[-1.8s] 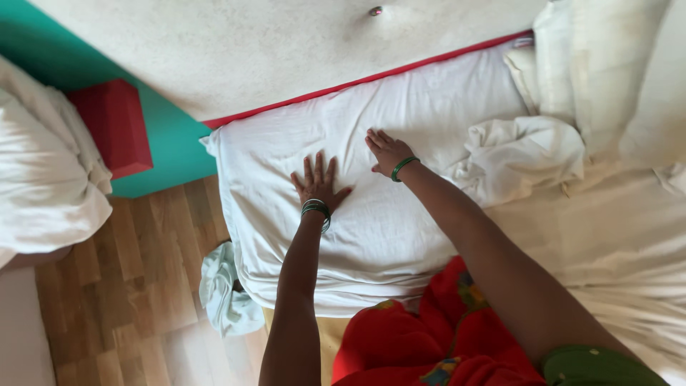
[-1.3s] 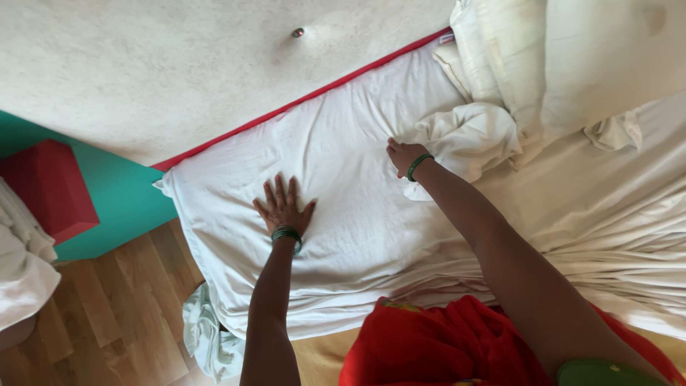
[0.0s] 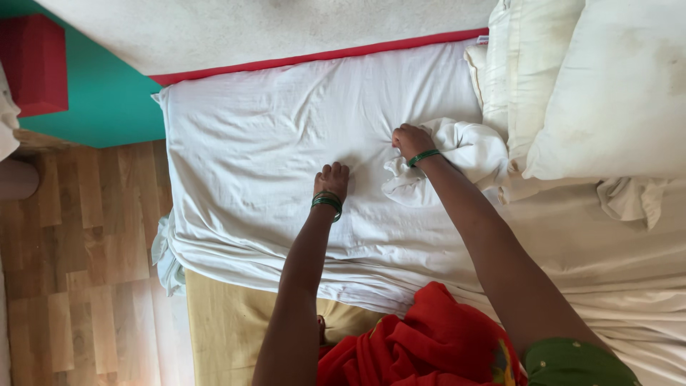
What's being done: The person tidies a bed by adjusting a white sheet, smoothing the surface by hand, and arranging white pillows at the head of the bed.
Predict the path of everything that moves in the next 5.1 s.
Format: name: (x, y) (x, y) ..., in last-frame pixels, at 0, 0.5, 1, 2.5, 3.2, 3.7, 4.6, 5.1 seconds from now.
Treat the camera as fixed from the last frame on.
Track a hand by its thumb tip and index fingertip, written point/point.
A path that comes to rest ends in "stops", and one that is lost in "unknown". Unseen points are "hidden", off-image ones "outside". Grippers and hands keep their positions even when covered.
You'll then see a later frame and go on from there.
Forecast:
white bed sheet: (370, 209) (370, 215) (365, 211) (353, 196) (353, 196) (352, 195) (362, 197) (381, 212)
left hand: (346, 179)/(344, 175) (345, 194)/(343, 180) (339, 189)/(343, 178) (334, 103)/(316, 60) (340, 105)/(317, 67) (349, 105)/(318, 64) (350, 176)/(342, 140) (351, 184)/(342, 153)
right hand: (395, 144)/(398, 144) (397, 157)/(401, 146) (389, 165)/(390, 166) (362, 145)/(368, 137) (336, 88)/(345, 70) (359, 114)/(374, 85) (372, 134)/(387, 103) (408, 177)/(439, 156)

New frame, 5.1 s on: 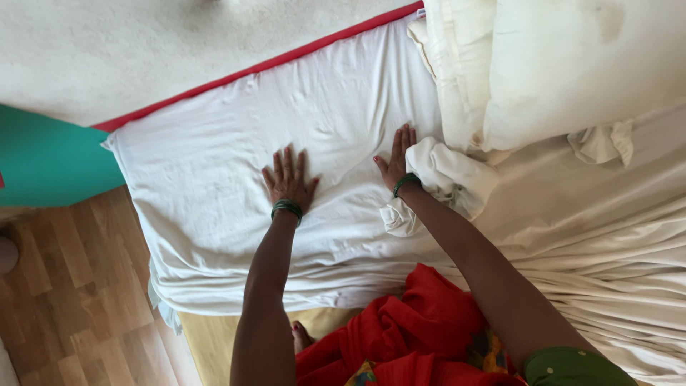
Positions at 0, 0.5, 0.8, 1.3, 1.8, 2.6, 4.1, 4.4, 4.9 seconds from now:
white bed sheet: (359, 198) (388, 221) (392, 227) (394, 247) (397, 246) (419, 230) (466, 285) stops
crumpled white pillowcase: (445, 182) (445, 182) (445, 182) (445, 182) (445, 182) (478, 206) (398, 258) stops
stained white pillow: (584, 62) (584, 62) (584, 62) (584, 62) (584, 62) (584, 62) (584, 62) (584, 62) (549, 93)
left hand: (321, 178)/(305, 150) (359, 249)/(355, 236) (359, 242)/(357, 236) (365, 278)/(354, 263) (356, 296)/(343, 291) (408, 256)/(410, 235) (431, 270)/(439, 240) (425, 270)/(433, 240) (418, 228)/(416, 213)
right hand: (377, 158)/(402, 130) (401, 217)/(400, 198) (401, 209)/(404, 206) (407, 233)/(406, 221) (426, 259)/(429, 252) (435, 231)/(437, 226) (390, 163)/(392, 144) (529, 115)/(539, 104) (435, 182)/(431, 173)

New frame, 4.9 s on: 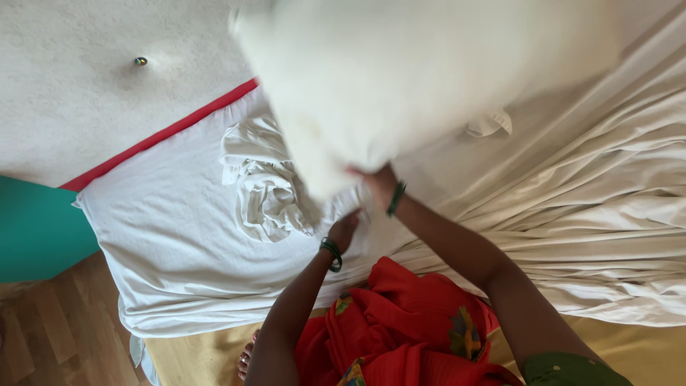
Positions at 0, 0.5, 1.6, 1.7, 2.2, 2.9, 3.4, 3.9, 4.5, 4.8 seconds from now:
stained white pillow: (418, 75) (419, 109) (259, 155) (238, 161) (220, 152) (194, 261) stops
cream pillow: (332, 100) (332, 100) (332, 100) (332, 100) (332, 100) (412, 47) (302, 104) (187, 148) (195, 144) (212, 150)
bunched white pillowcase: hidden (371, 18) (371, 18) (371, 18) (371, 18) (376, 23) (353, 68) (239, 96) (277, 63) (265, 76)
left hand: (359, 219)/(358, 207) (344, 196)/(348, 193) (202, 254)/(210, 229) (195, 265)/(200, 238) (229, 216)/(238, 221) (290, 210)/(250, 223) (313, 214)/(284, 204) (263, 201)/(255, 204) (257, 188)/(263, 194) (256, 193)/(260, 198)
right hand: (353, 172)/(353, 165) (404, 180)/(380, 183) (285, 191)/(288, 198) (262, 194)/(266, 198) (281, 187)/(261, 166) (394, 33)/(409, 11) (336, 105)/(342, 92) (194, 145)/(192, 130) (232, 130)/(227, 107) (275, 157)/(263, 141)

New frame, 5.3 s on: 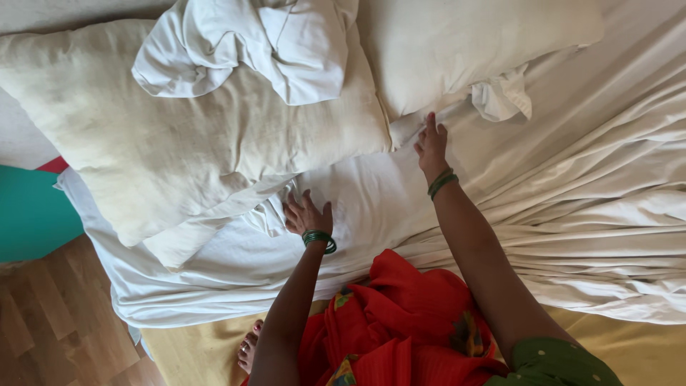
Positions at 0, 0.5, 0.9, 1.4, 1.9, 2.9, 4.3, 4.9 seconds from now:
white bed sheet: (375, 209) (375, 209) (375, 209) (375, 209) (375, 209) (375, 209) (311, 278) (305, 303)
pair of stacked white pillows: (477, 45) (487, 34) (498, 30) (528, 99) (434, 157) (415, 146) (187, 335) (261, 267)
left hand: (328, 205)/(307, 190) (329, 215)/(313, 199) (333, 217)/(312, 197) (354, 217)/(333, 203) (317, 127)/(316, 127) (312, 264)/(308, 234) (313, 329)/(317, 319) (302, 333)/(308, 320)
right hand: (431, 111)/(434, 121) (477, 51)/(466, 61) (482, 65)/(483, 61) (590, 83)/(610, 76) (545, 142)/(536, 132) (487, 102)/(476, 101) (488, 145)/(466, 108) (368, 223)/(362, 225)

